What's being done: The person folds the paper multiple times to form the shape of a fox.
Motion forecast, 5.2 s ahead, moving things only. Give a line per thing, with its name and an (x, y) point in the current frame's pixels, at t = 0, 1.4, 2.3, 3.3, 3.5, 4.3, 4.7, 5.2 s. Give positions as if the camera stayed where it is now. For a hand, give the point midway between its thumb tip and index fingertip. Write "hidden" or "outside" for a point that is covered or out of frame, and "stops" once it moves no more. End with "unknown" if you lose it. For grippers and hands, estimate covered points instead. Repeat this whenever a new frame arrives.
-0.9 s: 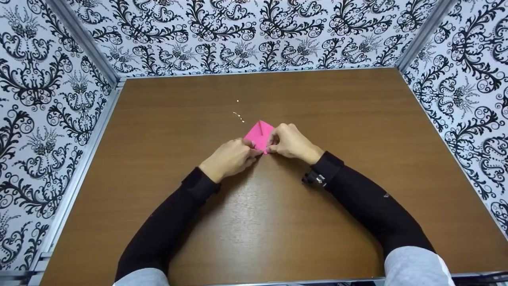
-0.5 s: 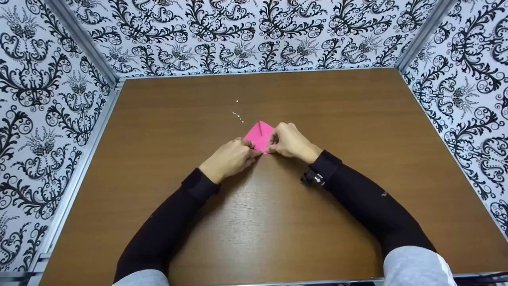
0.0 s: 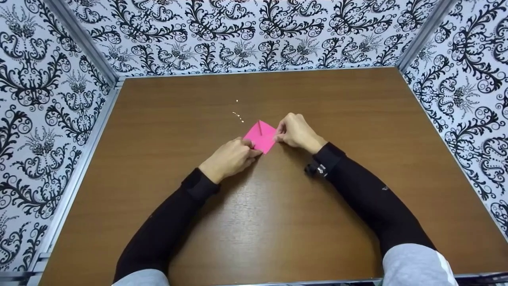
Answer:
left hand: (259, 160) (259, 159) (257, 152) (266, 151) (265, 151) (256, 146) (246, 140) (241, 137)
right hand: (276, 140) (272, 140) (270, 148) stops

